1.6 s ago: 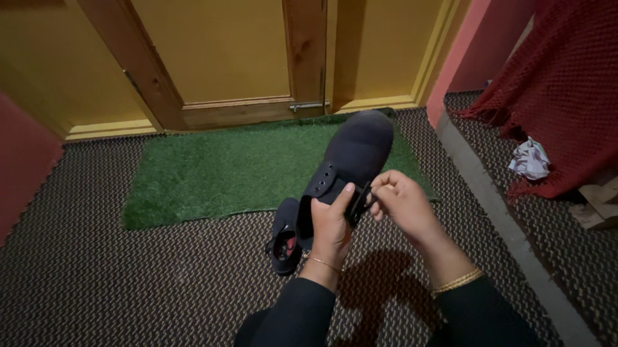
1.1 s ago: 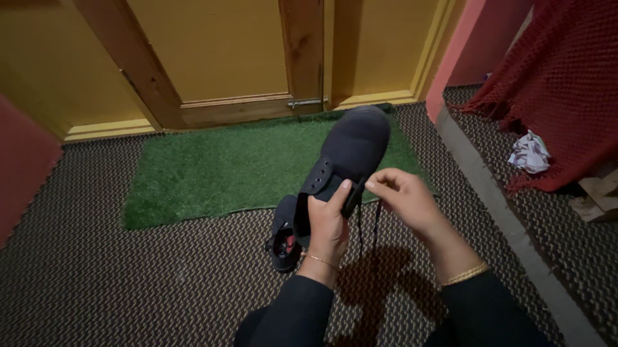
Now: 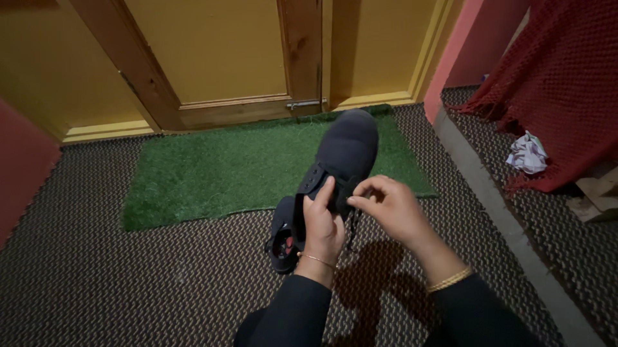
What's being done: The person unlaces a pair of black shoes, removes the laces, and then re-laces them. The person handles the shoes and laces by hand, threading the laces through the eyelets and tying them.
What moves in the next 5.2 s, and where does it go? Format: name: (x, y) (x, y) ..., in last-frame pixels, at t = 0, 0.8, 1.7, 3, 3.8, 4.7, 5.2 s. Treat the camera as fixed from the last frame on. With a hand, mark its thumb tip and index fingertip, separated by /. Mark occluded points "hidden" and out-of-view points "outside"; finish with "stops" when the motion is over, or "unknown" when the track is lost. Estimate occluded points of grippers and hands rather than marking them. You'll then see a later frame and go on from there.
black shoe: (338, 171) (307, 170) (279, 162) (325, 164) (325, 162) stops
black shoelace: (352, 210) (401, 164) (393, 176) (350, 205) stops
left hand: (329, 178)/(328, 166) (313, 177)/(303, 170) (287, 171)/(276, 154) (329, 179)/(330, 163) (332, 180)/(327, 159) (332, 180)/(328, 160) (336, 181)/(335, 162)
right hand: (353, 200)/(358, 197) (471, 156)/(466, 161) (483, 148)/(482, 147) (350, 182)/(362, 164) (350, 182)/(364, 163) (349, 182)/(360, 167) (351, 181)/(362, 168)

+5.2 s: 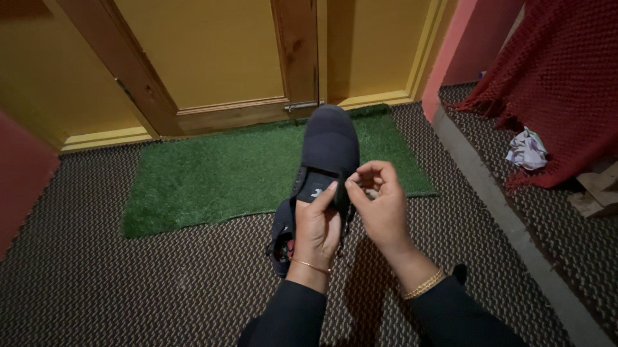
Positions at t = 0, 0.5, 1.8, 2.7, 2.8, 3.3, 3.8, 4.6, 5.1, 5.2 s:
black shoe: (326, 165) (328, 165) (324, 164) (326, 171) (327, 170) (322, 169) (262, 171) (312, 160) stops
black shoelace: (349, 210) (350, 213) (361, 170) (348, 172) (348, 172) (352, 168) (346, 198) (338, 174) (339, 165) (337, 159)
left hand: (334, 184)/(332, 164) (336, 184)/(334, 164) (341, 184)/(336, 170) (350, 192)/(343, 181) (352, 193)/(346, 182) (352, 191)/(343, 179) (291, 176)/(279, 167) (310, 177)/(324, 172) stops
right hand: (349, 183)/(360, 170) (351, 183)/(365, 172) (366, 181)/(378, 166) (361, 186)/(352, 174) (359, 185)/(354, 173) (349, 189)/(354, 184) (405, 220)/(409, 224) (343, 191)/(351, 182) (357, 182)/(362, 172) (367, 178)/(366, 170)

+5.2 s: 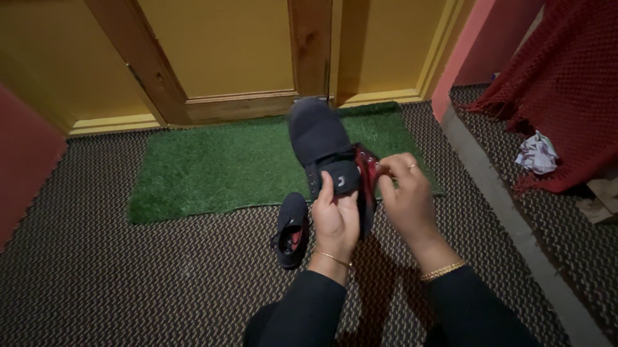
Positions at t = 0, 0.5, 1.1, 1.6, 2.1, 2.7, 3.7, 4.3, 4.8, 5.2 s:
black shoe: (326, 155) (334, 158) (321, 154) (337, 150) (351, 164) (354, 163) (372, 175) (355, 199) (354, 198) (358, 194)
black shoelace: (351, 153) (363, 157) (347, 160) (351, 158) (369, 172) (393, 213) (367, 180) (474, 158) (438, 178) (412, 193)
left hand: (322, 173)/(338, 164) (338, 181)/(353, 171) (317, 178)/(336, 169) (326, 173)/(346, 161) (340, 173)/(347, 163) (349, 175)/(353, 163) (346, 205)/(331, 199) (356, 192)/(360, 191) (356, 194)/(355, 196) (365, 199)/(361, 198)
right hand: (381, 173)/(380, 165) (372, 170)/(383, 164) (349, 207)/(356, 199) (363, 200)/(369, 199) (378, 175)/(384, 170) (396, 167)/(394, 161) (323, 241)/(308, 229) outside/(615, 137) unknown

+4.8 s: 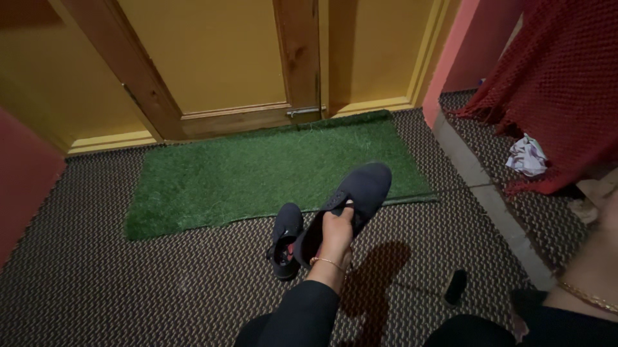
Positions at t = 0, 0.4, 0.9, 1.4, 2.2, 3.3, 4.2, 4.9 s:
black shoe: (350, 205) (353, 202) (365, 199) (361, 203) (355, 193) (354, 192) (356, 197) (356, 199)
black shoelace: (424, 183) (400, 198) (374, 216) (375, 233) (371, 222) (372, 220) (379, 230) (379, 226)
left hand: (351, 202)/(351, 203) (359, 206)/(356, 205) (346, 200)/(352, 195) (338, 200)/(350, 191) (346, 192)/(359, 191) (352, 190)/(363, 191) (360, 195)/(366, 192) (360, 194)/(367, 190)

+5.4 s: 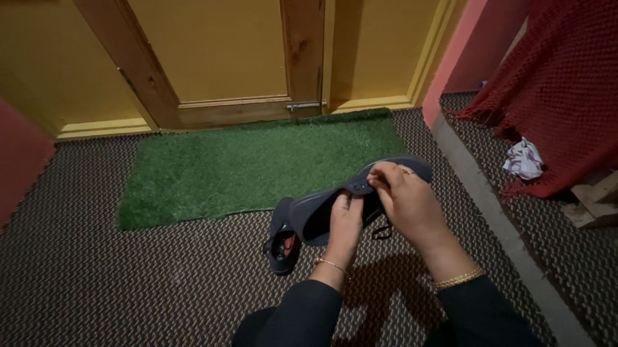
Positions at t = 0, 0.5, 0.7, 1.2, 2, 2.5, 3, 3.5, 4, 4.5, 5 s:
black shoe: (359, 195) (354, 193) (355, 193) (359, 193) (376, 210) (371, 208) (369, 205) (368, 204) (370, 206) (369, 209) (369, 204)
black shoelace: (382, 229) (377, 229) (379, 230) (381, 234) (394, 244) (386, 242) (376, 241) stops
left hand: (359, 190)/(366, 188) (360, 189)/(366, 186) (360, 188)/(367, 185) (356, 190)/(362, 186) (365, 188)/(364, 186) (359, 186)/(361, 185) (362, 188)/(361, 184) (359, 188)/(358, 185) (362, 190)/(360, 187) (361, 190)/(359, 186) (357, 190)/(345, 177)
right hand: (373, 184)/(376, 169) (373, 183)/(378, 165) (375, 183)/(376, 168) (383, 180)/(380, 172) (373, 190)/(375, 184) (368, 189)/(368, 182) (368, 188)/(370, 182) (367, 190)/(368, 185) (369, 187)/(370, 181) (370, 189)/(369, 181) (376, 184)/(377, 177)

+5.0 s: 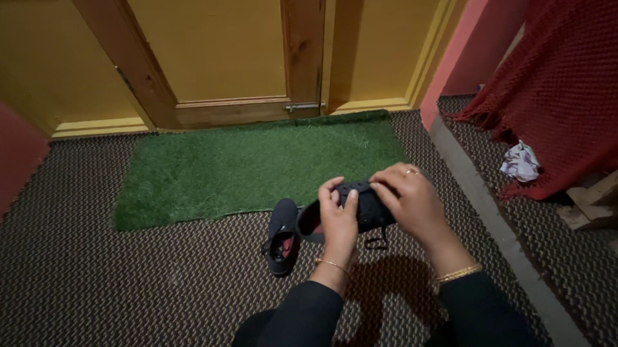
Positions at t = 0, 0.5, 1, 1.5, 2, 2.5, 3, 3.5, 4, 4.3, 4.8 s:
black shoe: (367, 206) (369, 215) (385, 222) (353, 200) (352, 200) (349, 201) (352, 206) (367, 218) (362, 215) (362, 208) (313, 175)
black shoelace: (378, 242) (386, 249) (402, 255) (374, 226) (376, 233) (375, 237) (369, 240) (378, 250) (379, 244) (382, 239) (346, 209)
left hand: (355, 192)/(343, 179) (351, 200)/(333, 191) (374, 213)/(373, 198) (358, 206)/(363, 193) (355, 206)/(362, 191) (349, 200)/(352, 186) (352, 193)/(350, 186) (362, 195)/(364, 194) (349, 191)/(355, 191) (351, 190)/(355, 188) (313, 181)/(302, 168)
right hand: (374, 187)/(376, 180) (377, 187)/(377, 178) (382, 191)/(380, 182) (383, 198)/(383, 186) (379, 199)/(382, 192) (371, 196)/(374, 188) (369, 196)/(368, 185) (375, 190)/(377, 184) (369, 196)/(368, 189) (361, 193)/(368, 186) (371, 230)/(381, 229)

